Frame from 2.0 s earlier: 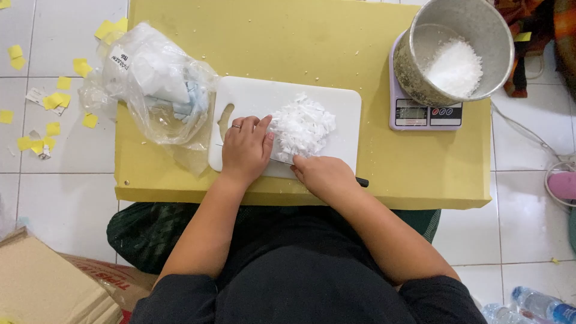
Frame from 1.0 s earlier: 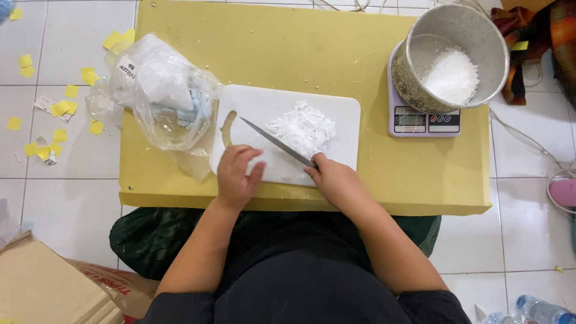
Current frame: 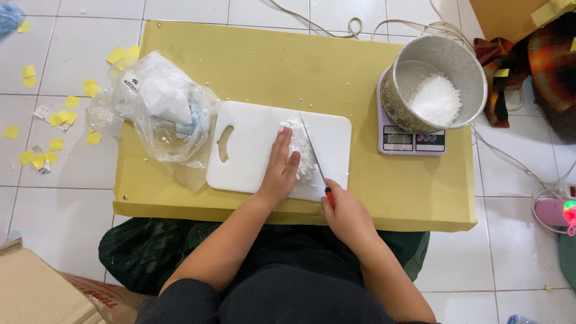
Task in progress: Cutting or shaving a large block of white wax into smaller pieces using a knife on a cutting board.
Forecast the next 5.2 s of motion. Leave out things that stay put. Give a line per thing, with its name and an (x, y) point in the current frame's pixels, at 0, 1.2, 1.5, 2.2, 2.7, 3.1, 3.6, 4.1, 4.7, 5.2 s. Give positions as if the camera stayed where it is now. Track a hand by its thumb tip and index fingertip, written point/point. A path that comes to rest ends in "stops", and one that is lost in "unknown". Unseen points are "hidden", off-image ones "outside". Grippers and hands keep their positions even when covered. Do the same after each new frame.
knife with red and black handle: (320, 171) (327, 176) (332, 175) (324, 185) (322, 184) (319, 185) (319, 181) (317, 180) (319, 177) (317, 174)
left hand: (298, 153)/(291, 130) (261, 153)/(271, 138) (232, 159)/(232, 156) (289, 152)/(285, 132) (288, 152)/(284, 133) (286, 153)/(284, 135) (286, 151)/(282, 134) (280, 148)/(278, 133) (284, 147)/(280, 131) (277, 146)/(274, 131)
right hand: (324, 200)/(328, 181) (326, 208)/(335, 188) (346, 195)/(348, 176) (328, 193)/(349, 190) (327, 172)/(348, 189) (328, 176)/(347, 190) (328, 169)/(345, 182) (325, 169)/(344, 184) (324, 165)/(340, 180) (322, 163)/(342, 174)

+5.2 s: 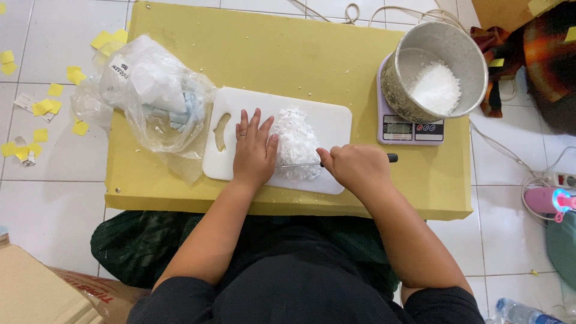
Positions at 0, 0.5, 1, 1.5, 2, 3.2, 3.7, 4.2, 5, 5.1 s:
knife with red and black handle: (318, 164) (318, 164) (317, 160) (317, 162) (320, 156) (317, 151) stops
left hand: (276, 135)/(273, 119) (281, 135)/(276, 119) (276, 129)/(273, 113) (280, 131)/(276, 115) (281, 125)/(276, 109) (280, 123)/(275, 110) (275, 124)/(272, 110) (276, 123)/(269, 110) (278, 112)/(274, 100) (281, 112)/(276, 100)
right hand: (323, 152)/(342, 163) (323, 151)/(336, 164) (321, 148)/(341, 162) (321, 148)/(336, 162) (325, 142)/(346, 160) (322, 137)/(335, 152) (319, 138)/(338, 151) (318, 132)/(332, 146) (319, 133)/(336, 154) (320, 135)/(335, 154)

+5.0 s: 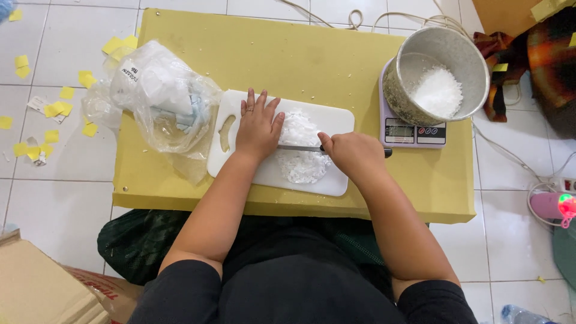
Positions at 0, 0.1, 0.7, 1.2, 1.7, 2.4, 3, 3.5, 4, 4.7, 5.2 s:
knife with red and black handle: (317, 149) (317, 151) (317, 144) (317, 148) (317, 150) (316, 152) (339, 139) (340, 155) (330, 164) stops
left hand: (282, 114)/(278, 102) (285, 114)/(280, 102) (280, 111)/(277, 101) (283, 115)/(279, 102) (284, 117)/(279, 103) (285, 117)/(281, 103) (254, 109)/(253, 92) (302, 124)/(304, 113) (294, 147)/(304, 135) (307, 192)/(281, 140) (305, 165)/(287, 124)
right hand: (322, 134)/(338, 156) (323, 136)/(338, 155) (321, 128)/(339, 148) (322, 135)/(336, 151) (322, 138)/(335, 155) (322, 140)/(334, 159) (354, 140)/(351, 153) (354, 164)/(352, 169) (341, 184)/(344, 174) stops

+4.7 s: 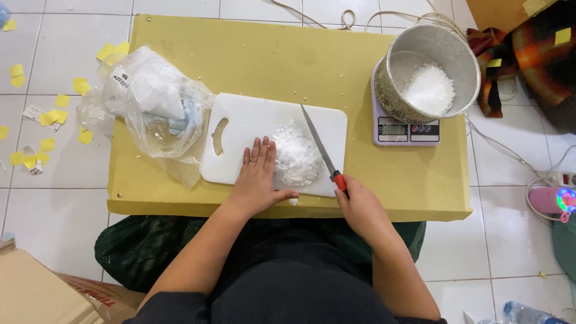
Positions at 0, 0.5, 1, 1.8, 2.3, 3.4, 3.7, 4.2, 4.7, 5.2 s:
knife with red and black handle: (329, 166) (326, 164) (332, 159) (343, 193) (327, 172) (316, 166) (319, 166) (330, 161) (314, 180) (317, 175)
left hand: (300, 196)/(274, 145) (297, 170)/(279, 128) (296, 213)/(298, 207) (236, 148)/(237, 140) (231, 149)/(232, 142) (299, 140)/(293, 121) (281, 138)/(278, 117) (257, 133)/(257, 134) (281, 143)/(276, 119) (291, 145)/(283, 125)
right hand: (335, 190)/(341, 178) (332, 189)/(338, 175) (337, 184)/(343, 171) (367, 198)/(365, 192) (348, 176)/(344, 168) (323, 203)/(327, 180) (326, 202)/(330, 179) (339, 187)/(346, 175) (326, 189)/(342, 187) (326, 184)/(342, 181)

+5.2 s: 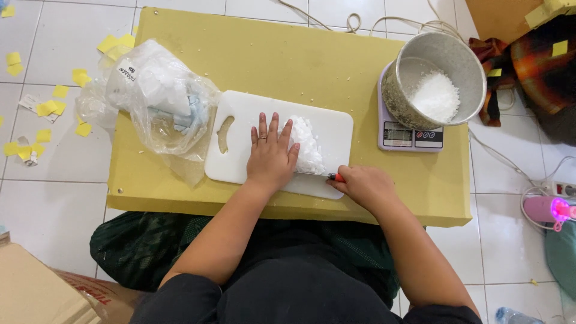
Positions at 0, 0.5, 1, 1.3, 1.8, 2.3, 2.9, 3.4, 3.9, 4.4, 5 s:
knife with red and black handle: (322, 176) (322, 171) (324, 171) (326, 165) (324, 168) (325, 163) (323, 157) stops
left hand: (297, 144)/(290, 123) (289, 141)/(284, 122) (294, 141)/(286, 121) (294, 136)/(288, 118) (292, 138)/(287, 120) (294, 135)/(287, 118) (289, 128)/(283, 112) (289, 132)/(284, 115) (291, 131)/(283, 116) (285, 129)/(282, 114) (283, 131)/(280, 114)
right hand: (331, 185)/(347, 182) (328, 163)/(350, 179) (330, 163)/(352, 179) (332, 155)/(352, 171) (331, 161)/(351, 176) (329, 152)/(343, 168) (328, 147)/(348, 164) (327, 152)/(346, 168) (325, 145)/(342, 164) (325, 150)/(346, 171) (326, 148)/(346, 164)

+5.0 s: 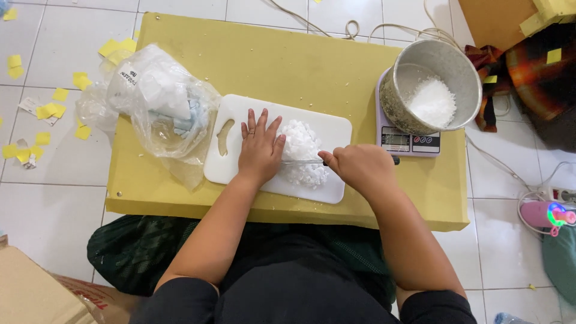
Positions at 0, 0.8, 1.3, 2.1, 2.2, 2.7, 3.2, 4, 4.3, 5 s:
knife with red and black handle: (320, 162) (320, 154) (320, 155) (319, 151) (318, 154) (318, 156) (316, 153) (342, 149) (336, 157) (346, 158)
left hand: (283, 135)/(280, 119) (286, 128)/(278, 112) (288, 129)/(281, 113) (283, 129)/(278, 114) (282, 128)/(278, 113) (283, 129)/(278, 115) (284, 129)/(277, 114) (296, 143)/(290, 125) (306, 150)/(307, 133) (306, 130)/(301, 116)
right hand: (325, 152)/(345, 168) (325, 141)/(345, 160) (323, 141)/(338, 160) (322, 139)/(339, 154) (322, 143)/(341, 160) (322, 143)/(339, 163) (320, 140)/(335, 158) (356, 169)/(355, 163) (345, 175)/(344, 171) (350, 181)/(356, 171)

